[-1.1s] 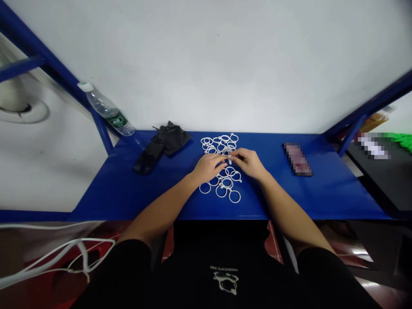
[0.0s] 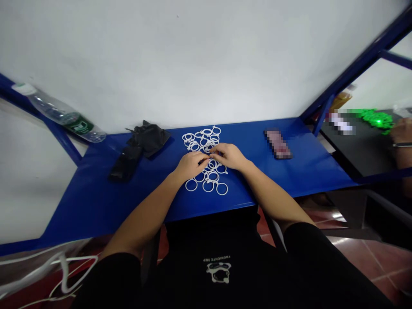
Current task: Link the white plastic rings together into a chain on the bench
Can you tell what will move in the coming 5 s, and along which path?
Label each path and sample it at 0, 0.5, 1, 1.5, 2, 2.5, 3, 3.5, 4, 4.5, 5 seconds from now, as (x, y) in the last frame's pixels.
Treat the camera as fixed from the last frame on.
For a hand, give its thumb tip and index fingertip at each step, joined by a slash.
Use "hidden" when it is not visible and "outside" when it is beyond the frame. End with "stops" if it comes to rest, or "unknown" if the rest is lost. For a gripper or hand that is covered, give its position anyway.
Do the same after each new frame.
white plastic ring: hidden (214, 146) (208, 150) (209, 153) (210, 158) (217, 163) (217, 163) hidden hidden hidden hidden
white plastic ring: hidden hidden hidden hidden hidden (217, 142) (212, 147) (209, 156) (209, 157) (208, 159) (212, 165)
left hand: (208, 159)/(209, 160) (210, 161)/(211, 161) (204, 151)/(205, 144) (207, 153)/(208, 152) (208, 153)/(209, 153) (216, 166)/(218, 165) (206, 152)/(208, 147) (208, 155)/(210, 153) (207, 153)/(208, 154) (206, 154)/(206, 156) (213, 163)/(215, 161)
right hand: (211, 155)/(209, 153) (217, 150)/(213, 149) (210, 155)/(209, 156) (208, 154)/(208, 155) (208, 153)/(211, 155) (221, 145)/(217, 139) (215, 146)/(214, 144) (207, 163)/(207, 158) (210, 153)/(209, 155) (210, 153)/(208, 156) (220, 145)/(214, 139)

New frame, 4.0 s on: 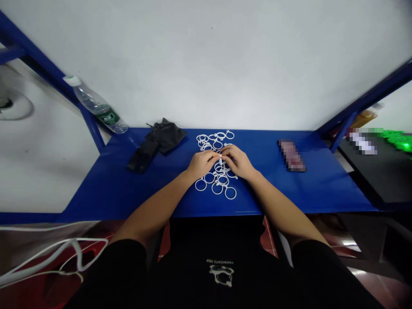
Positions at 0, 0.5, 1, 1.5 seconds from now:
left hand: (219, 156)/(220, 157) (219, 157)/(218, 159) (224, 167)/(226, 165) (224, 166)/(226, 163)
right hand: (223, 157)/(221, 158) (223, 157)/(220, 159) (231, 150)/(226, 144) (232, 151)/(234, 145)

